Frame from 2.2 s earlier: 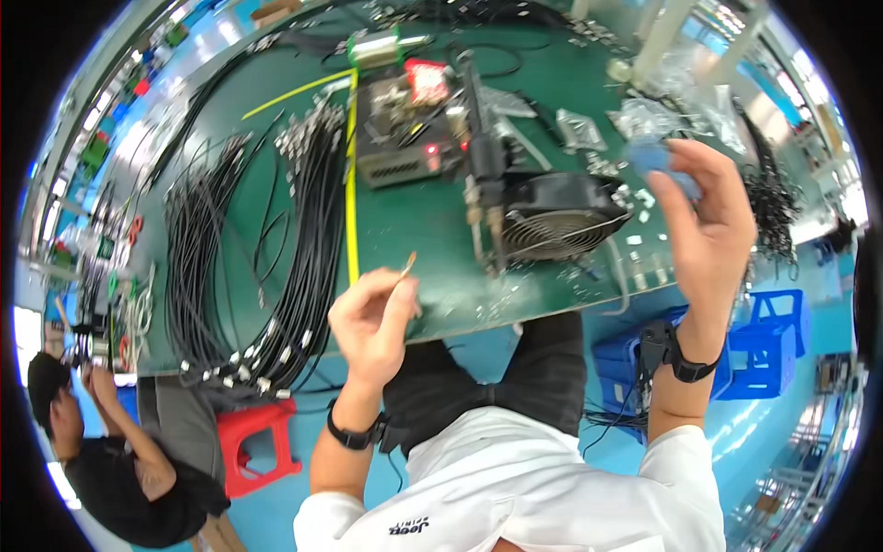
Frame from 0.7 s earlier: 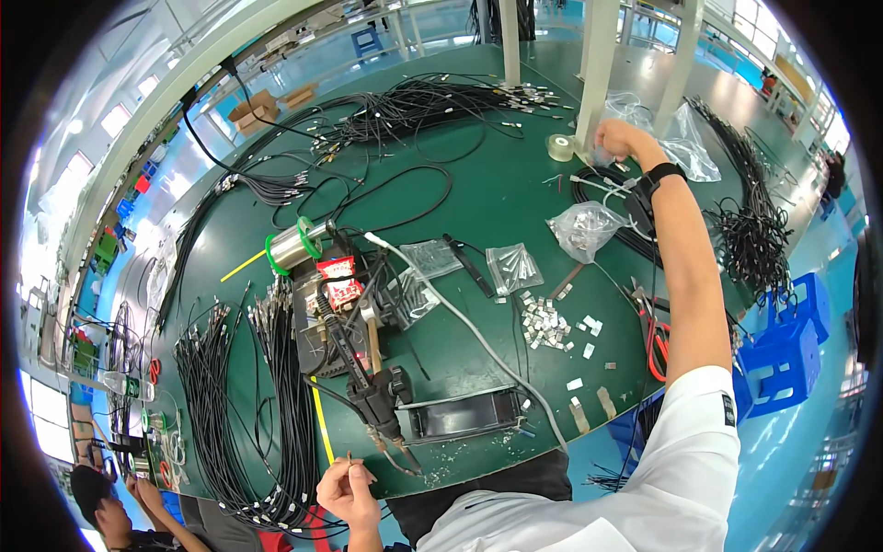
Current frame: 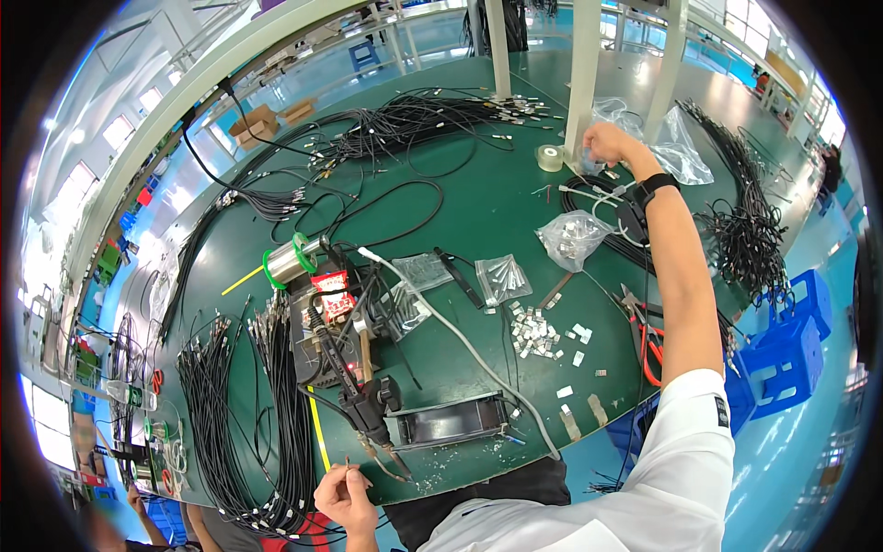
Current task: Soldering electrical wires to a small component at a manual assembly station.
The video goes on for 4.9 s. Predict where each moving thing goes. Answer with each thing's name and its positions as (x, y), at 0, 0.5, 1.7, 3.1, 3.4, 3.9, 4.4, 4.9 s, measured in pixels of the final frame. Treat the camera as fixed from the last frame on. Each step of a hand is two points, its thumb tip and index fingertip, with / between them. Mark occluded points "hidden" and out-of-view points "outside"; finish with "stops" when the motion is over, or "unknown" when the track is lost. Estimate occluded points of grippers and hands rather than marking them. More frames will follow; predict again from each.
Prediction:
blue sponge: (589, 160) (595, 160) (531, 464) (465, 470) (446, 446) (445, 451) (454, 458) (453, 473)
left hand: (351, 469)/(354, 468) (354, 468)/(360, 468) (375, 465)/(373, 463) (349, 488)/(348, 482) (343, 503)/(343, 495) (330, 518)/(334, 510) (338, 518)/(340, 511) (366, 519)/(363, 514)
right hand: (595, 161)/(589, 153) (596, 158)/(589, 151) (533, 474)/(541, 460) (462, 474)/(453, 459) (448, 454)/(443, 428) (447, 458)/(439, 432) (454, 468)/(448, 446) (460, 481)/(447, 472)

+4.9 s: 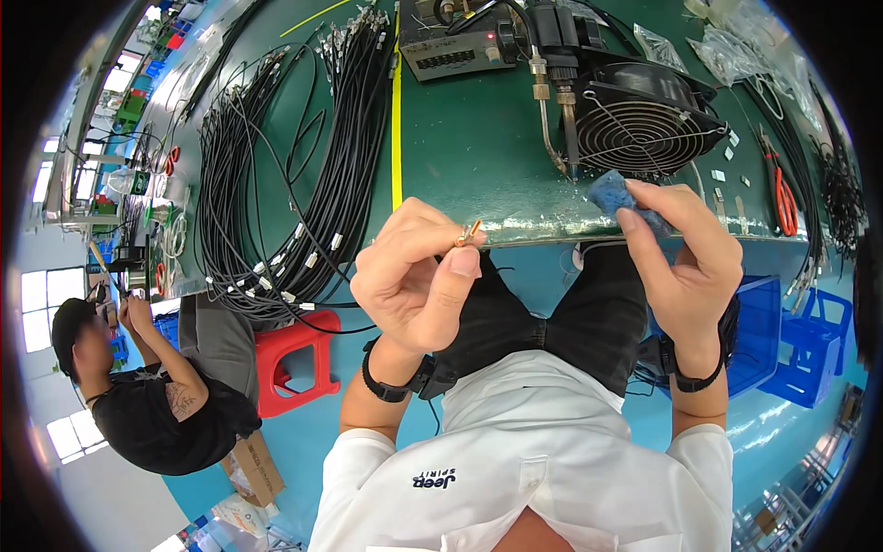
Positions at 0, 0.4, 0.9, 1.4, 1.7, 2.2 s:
blue sponge: (622, 199) (613, 215) (654, 76) (666, 79) stops
black cable with metal connector: (331, 262) (330, 262) (341, 270) (336, 261) (342, 254) (343, 245)
left hand: (467, 250)/(469, 236) (477, 261)/(477, 244) (571, 276)/(579, 262) (567, 255)/(573, 239) (564, 251)/(571, 230) (552, 232)/(557, 216)
right hand: (628, 215)/(632, 182) (624, 227)/(627, 200) (675, 72)/(672, 50) (630, 251)/(628, 224) (609, 241)/(608, 215) (598, 223)/(600, 198)

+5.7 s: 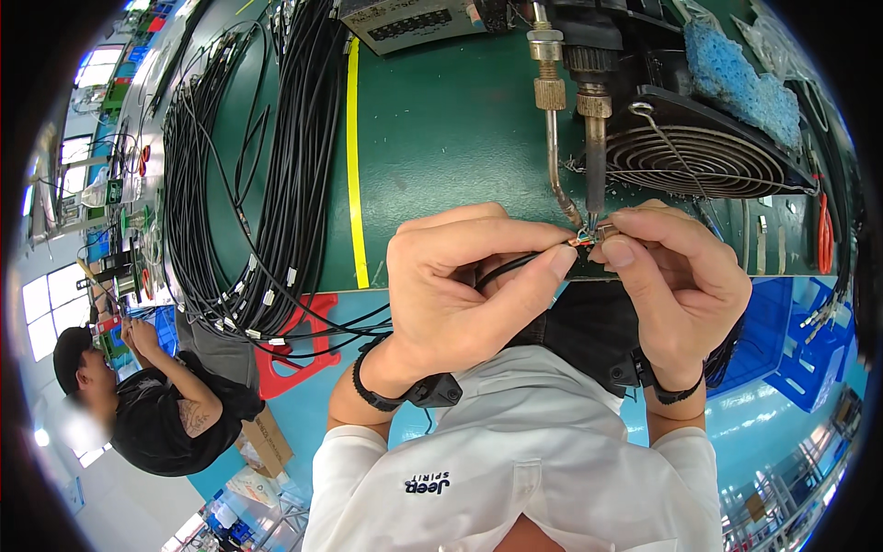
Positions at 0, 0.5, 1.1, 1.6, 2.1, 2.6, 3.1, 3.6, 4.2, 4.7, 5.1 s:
right hand: (615, 250)/(620, 216) (615, 247)/(619, 215) (607, 248)/(615, 211) (604, 249)/(618, 213) (603, 248)/(617, 212) (606, 257)/(618, 222) (613, 278)/(614, 254) (610, 278)/(616, 245) (614, 269)/(620, 246) (610, 276)/(613, 252) (607, 265)/(619, 232)

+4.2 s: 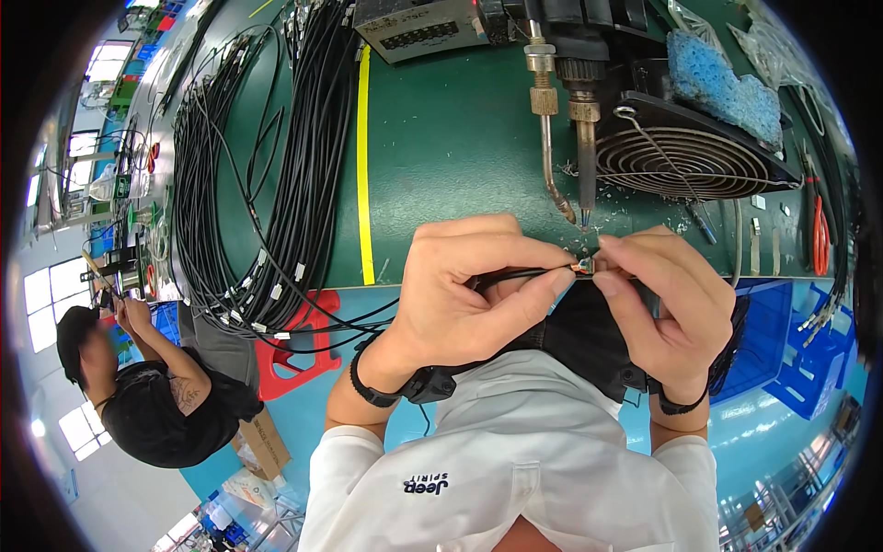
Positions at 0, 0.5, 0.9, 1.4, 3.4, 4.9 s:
black cable with metal connector: (295, 287) (294, 288) (293, 291) (294, 290) (294, 292) (357, 194)
left hand: (549, 280)/(559, 260) (550, 282)/(560, 262) (547, 269)/(556, 252) (542, 261)/(551, 244) (547, 260)/(556, 246) (391, 322)/(384, 299)

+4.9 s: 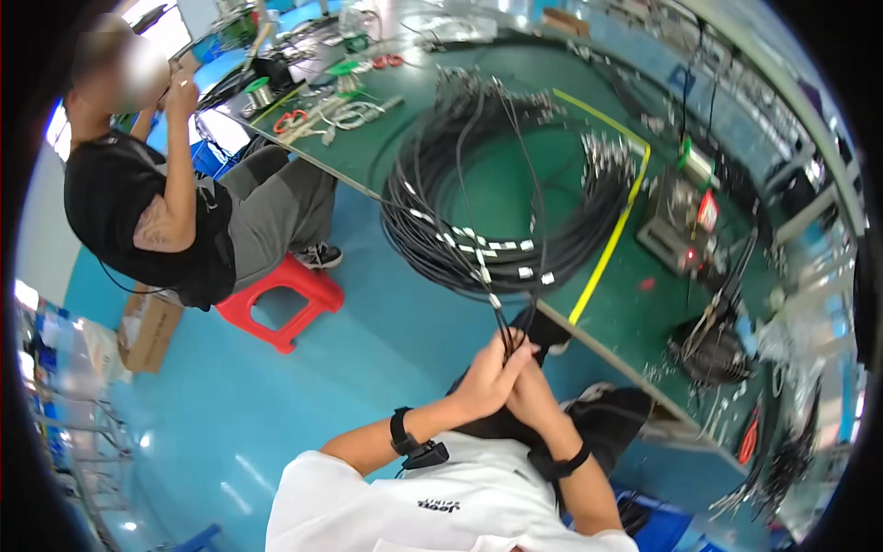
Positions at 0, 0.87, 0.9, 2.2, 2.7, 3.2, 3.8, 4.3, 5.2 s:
black cable with metal connector: (539, 262) (458, 207) (459, 211) (426, 219) (426, 219) (426, 219) (426, 219) hidden hidden
black cable with metal connector: hidden hidden hidden hidden hidden hidden hidden (502, 186) (582, 194)
left hand: (523, 351)/(519, 334) (392, 278)/(384, 286) (392, 285)/(387, 291) (462, 184)/(442, 137) (428, 193)/(389, 142) (442, 184)/(386, 133) (446, 143)/(420, 127) (456, 150)/(467, 116) (575, 204)/(608, 195)
right hand: (498, 375)/(501, 344) (518, 441)/(516, 424) (521, 442)/(518, 425) (558, 435)/(553, 423) (544, 434)/(540, 421) (554, 426)/(549, 415) (556, 416)/(552, 404) (553, 418)/(549, 406) (563, 441)/(560, 427)

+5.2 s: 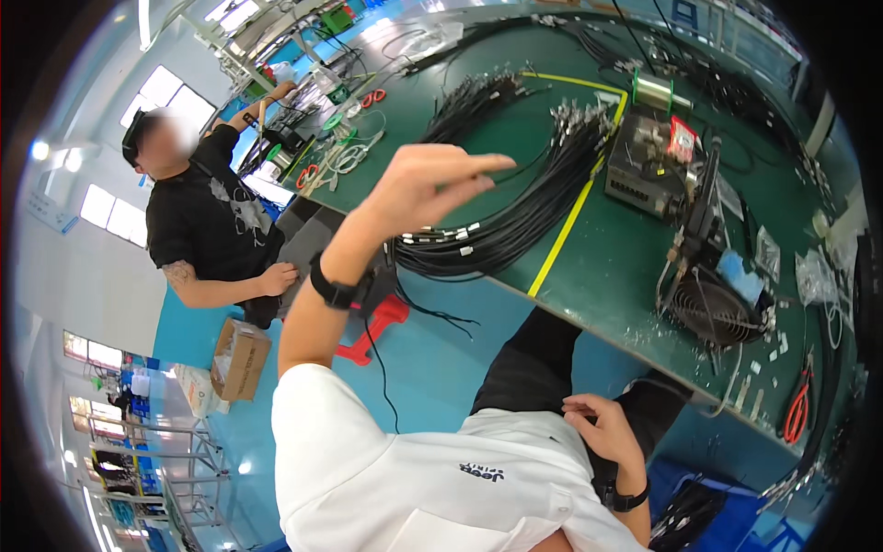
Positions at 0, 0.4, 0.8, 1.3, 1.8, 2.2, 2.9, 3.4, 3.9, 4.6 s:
black cable with metal connector: (521, 171) (497, 265) (500, 283) (500, 272) (550, 279) (544, 284) (545, 274) (599, 259) (570, 297) (598, 353)
left hand: (475, 191)/(501, 170) (555, 389)/(574, 377) (570, 400)/(570, 393) (588, 365)/(582, 365) (604, 379)/(603, 379) (604, 388)/(605, 386) (608, 386)/(611, 392) (629, 366)/(639, 361) (537, 429)/(548, 423) (615, 348)/(619, 344)
right hand: (569, 416)/(568, 402) (581, 421)/(588, 399) (579, 422)/(589, 407) (601, 407)/(618, 388) (633, 390)/(632, 371) (639, 392)/(637, 376) (629, 397)/(633, 384) (653, 377)/(663, 358) (564, 378)/(570, 352) (638, 398)/(637, 379)

